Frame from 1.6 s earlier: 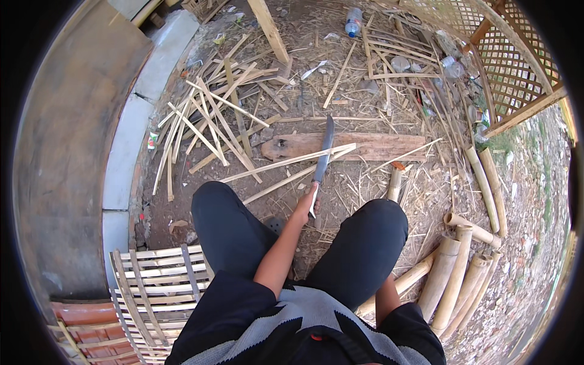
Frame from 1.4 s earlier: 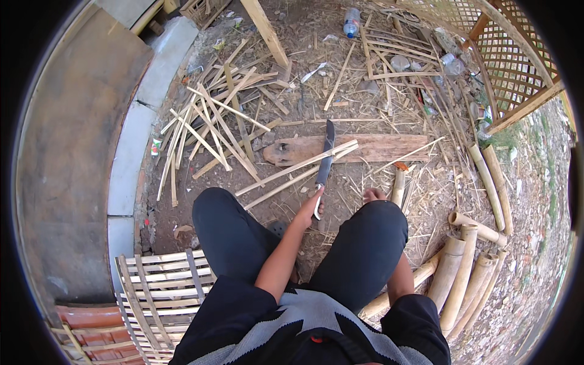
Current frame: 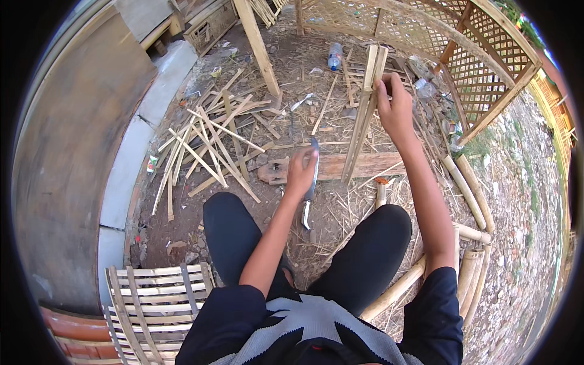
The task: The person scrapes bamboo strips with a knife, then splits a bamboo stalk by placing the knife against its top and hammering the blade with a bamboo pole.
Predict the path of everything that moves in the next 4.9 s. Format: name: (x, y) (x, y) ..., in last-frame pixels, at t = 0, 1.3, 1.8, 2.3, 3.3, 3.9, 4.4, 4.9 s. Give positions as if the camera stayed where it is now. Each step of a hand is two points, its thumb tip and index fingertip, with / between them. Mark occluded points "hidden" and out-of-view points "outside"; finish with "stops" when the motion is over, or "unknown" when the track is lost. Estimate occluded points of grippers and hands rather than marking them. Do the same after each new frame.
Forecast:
pale split bamboo strip: (360, 109) (258, 130) (243, 134) (205, 150) (250, 142) (250, 166) (246, 140) (252, 135)
pale split bamboo strip: (369, 114) (311, 138) (325, 133) (342, 144) (307, 146) (283, 168) (292, 160) (293, 166)
left hand: (315, 156)/(309, 152) (257, 136)/(261, 144) (240, 135)/(242, 137) (217, 126)/(215, 130) (236, 134)/(242, 128) (225, 143)/(225, 149) (249, 143)/(245, 137) (255, 148)/(248, 135)
right hand: (376, 82)/(379, 83) (304, 146)/(308, 154) (322, 142)/(328, 148) (332, 143)/(341, 149) (301, 156)/(311, 164) (275, 173)/(280, 180) (281, 155)/(282, 173) (282, 153)/(282, 170)

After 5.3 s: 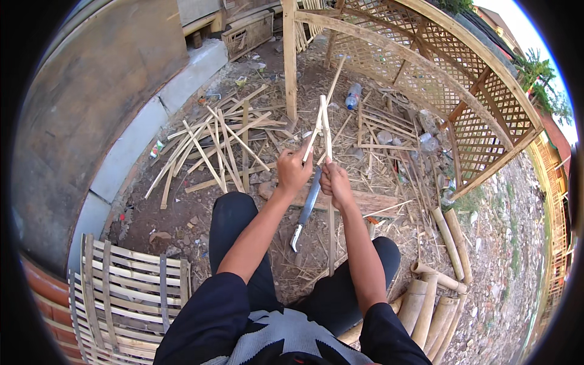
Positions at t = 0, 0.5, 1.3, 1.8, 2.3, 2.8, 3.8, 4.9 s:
large knife with shiny handle: (308, 206) (308, 206) (308, 206) (307, 192) (309, 191) (320, 194) (335, 170) (308, 136)
pale split bamboo strip: (318, 128) (297, 157) (309, 138) (302, 131) (289, 121) (289, 131) (301, 146) (293, 142)
pale split bamboo strip: (329, 172) (324, 175) (337, 157) (321, 145) stops
left hand: (311, 150)/(309, 138) (287, 131)/(278, 139) (316, 113)/(310, 111) (305, 109)/(301, 105) (289, 98)/(285, 95) (290, 107)/(287, 104) (299, 116)/(294, 115) (292, 117)/(289, 116)
right hand: (328, 159)/(325, 173) (323, 174)/(322, 185) (337, 175)/(351, 173) (290, 227)/(303, 222) (298, 216)/(307, 217) (315, 219)/(318, 228) (319, 221)/(323, 225) (296, 173)/(304, 178)

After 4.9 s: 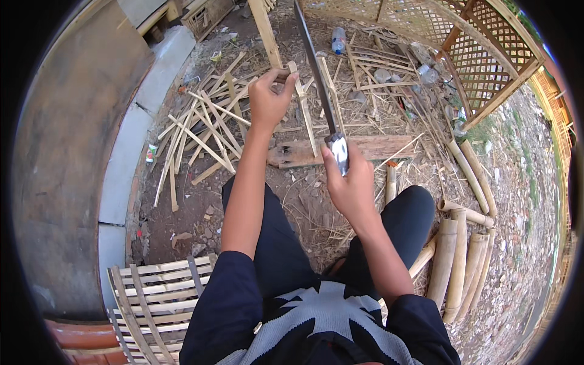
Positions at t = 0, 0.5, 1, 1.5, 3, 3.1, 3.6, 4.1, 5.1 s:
large knife with shiny handle: (324, 96) (332, 95) (324, 105) (332, 126) (366, 106) (377, 104) (373, 120) (360, 120) (386, 124)
pale split bamboo strip: (305, 108) (307, 111) (302, 114) (299, 109) (331, 102) (334, 101) (342, 105) (327, 113) (351, 117)
left hand: (296, 76)/(290, 76) (299, 78)/(293, 78) (293, 81)/(288, 83) (289, 77)/(284, 80) (326, 75)/(313, 74) (331, 74)/(319, 74) (339, 79)/(327, 79) (319, 93)/(309, 92) (338, 82)/(322, 94)
right hand: (326, 152)/(336, 154) (329, 150)/(339, 153) (322, 158)/(332, 163) (336, 164)/(342, 168) (358, 148)/(360, 150) (362, 145)/(361, 149) (364, 155)/(367, 156) (352, 159)/(353, 162) (367, 170)/(368, 175)

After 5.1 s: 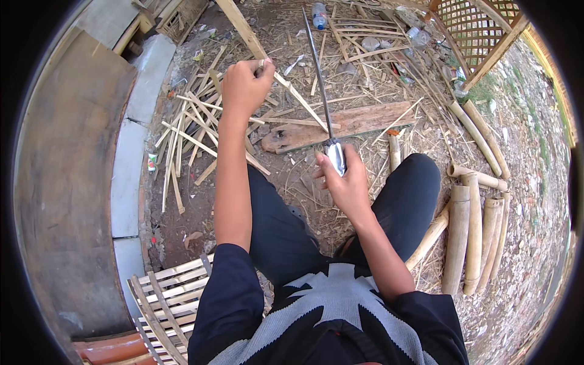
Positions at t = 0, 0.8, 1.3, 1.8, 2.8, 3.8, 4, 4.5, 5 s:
large knife with shiny handle: (323, 96) (324, 115) (335, 98) (342, 119) (332, 124) (351, 111) (361, 123) (371, 87) (351, 128)
pale split bamboo strip: (297, 96) (326, 105) (324, 107) (344, 109) (334, 105) (340, 106) (349, 108) (358, 92) (362, 108)
left hand: (271, 63)/(260, 79) (299, 63)/(289, 82) (289, 67)/(279, 84) (309, 58)/(297, 77) (292, 58)/(284, 79) (307, 66)/(295, 81) (314, 73)/(300, 89) (324, 51)/(308, 70) (316, 68)/(305, 84)
right hand: (321, 154)/(327, 159) (332, 167)/(335, 173) (339, 169)/(340, 174) (350, 174)/(350, 181) (337, 179)/(340, 185) (348, 184)/(351, 191) (359, 188)/(360, 195) (371, 171)/(372, 178) (356, 190)/(359, 193)

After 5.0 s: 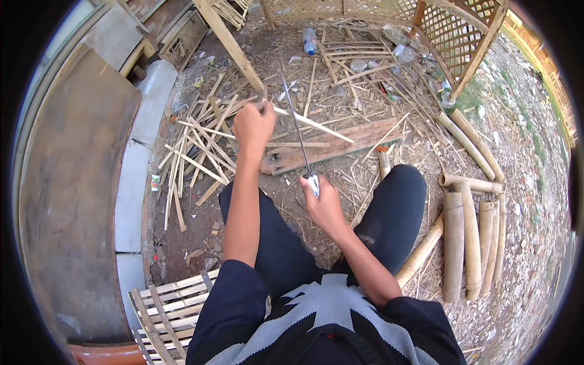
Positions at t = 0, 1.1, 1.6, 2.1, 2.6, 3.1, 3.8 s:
large knife with shiny handle: (299, 137) (340, 141) (343, 147) (337, 105) (353, 110) (387, 114) (314, 155)
pale split bamboo strip: (308, 122) (291, 126) (301, 126) (320, 119) (332, 153) (332, 129) (265, 147)
left hand: (272, 98)/(268, 110) (254, 105)/(251, 104) (262, 106)/(258, 105) (320, 95)/(309, 104) (341, 131)/(322, 129) (298, 150)/(292, 148) (269, 147)/(256, 146)
right hand: (306, 180)/(312, 185) (333, 174)/(336, 181) (338, 174)/(341, 183) (325, 146)/(331, 146) (332, 145)/(337, 144) (362, 120)/(363, 124) (318, 180)/(319, 181)

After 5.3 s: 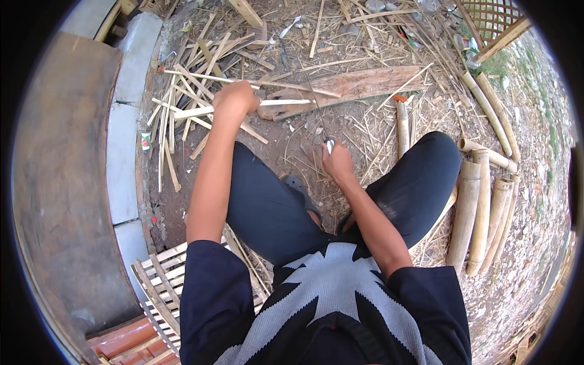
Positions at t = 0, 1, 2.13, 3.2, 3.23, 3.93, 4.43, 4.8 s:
large knife with shiny handle: (320, 119) (300, 105) (311, 102) (325, 111) (327, 109) (316, 40) (341, 10) (337, 18)
pale split bamboo strip: (245, 105) (233, 100) (236, 98) (248, 89) (250, 87) (302, 78) (319, 40) (309, 39)
left hand: (251, 107)/(246, 105) (237, 105)/(235, 104) (243, 100)/(239, 105) (254, 94)/(247, 84) (256, 93)/(248, 83) (306, 81)/(294, 67) (269, 1)/(278, 14) (256, 1)/(265, 11)
right hand: (323, 144)/(336, 144) (309, 148)/(323, 148) (314, 141)/(328, 141) (316, 142)/(322, 149) (316, 139)/(322, 147) (327, 75)/(336, 83) (343, 47)/(349, 61) (346, 56)/(355, 60)

